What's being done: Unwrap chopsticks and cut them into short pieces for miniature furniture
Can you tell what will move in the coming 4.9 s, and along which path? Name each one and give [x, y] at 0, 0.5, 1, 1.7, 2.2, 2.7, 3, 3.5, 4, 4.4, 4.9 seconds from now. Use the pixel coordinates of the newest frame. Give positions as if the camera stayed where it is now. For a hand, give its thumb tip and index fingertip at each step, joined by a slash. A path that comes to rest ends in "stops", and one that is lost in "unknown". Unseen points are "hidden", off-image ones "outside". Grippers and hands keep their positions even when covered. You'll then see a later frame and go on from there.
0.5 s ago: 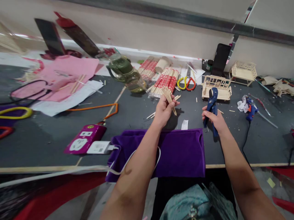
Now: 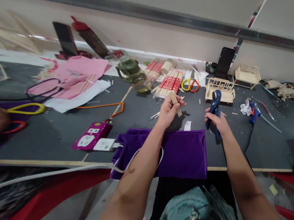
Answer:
blue cutting pliers: [215, 111] [215, 111] [215, 108] [197, 117] [196, 118] [194, 119] [193, 119] [194, 115] [203, 110] [217, 109] [216, 109]
bundle of cut chopsticks: [175, 103] [179, 104] [183, 106] [183, 120] [183, 120] [182, 121] [181, 121] [176, 123] [175, 120] [169, 104] [175, 101]
left hand: [181, 103]/[179, 99] [183, 104]/[183, 104] [186, 109]/[186, 112] [181, 121]/[187, 123] [181, 121]/[188, 123] [179, 121]/[185, 124] [178, 122]/[184, 125] [184, 123]/[181, 125] [185, 120]/[182, 121] [174, 105]/[175, 104] [173, 107]/[174, 108]
right hand: [206, 113]/[206, 112] [206, 113]/[207, 112] [207, 115]/[208, 111] [203, 124]/[203, 113] [203, 124]/[202, 116] [201, 126]/[201, 121] [198, 127]/[200, 122] [193, 123]/[198, 125] [198, 118]/[202, 120] [208, 112]/[207, 111] [207, 112]/[208, 110]

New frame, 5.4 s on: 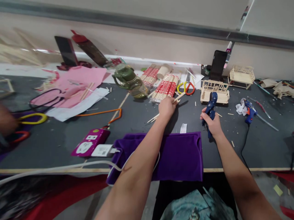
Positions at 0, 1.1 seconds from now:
bundle of cut chopsticks: [177, 98] [169, 107]
left hand: [176, 102]/[175, 104] [166, 111]/[164, 114]

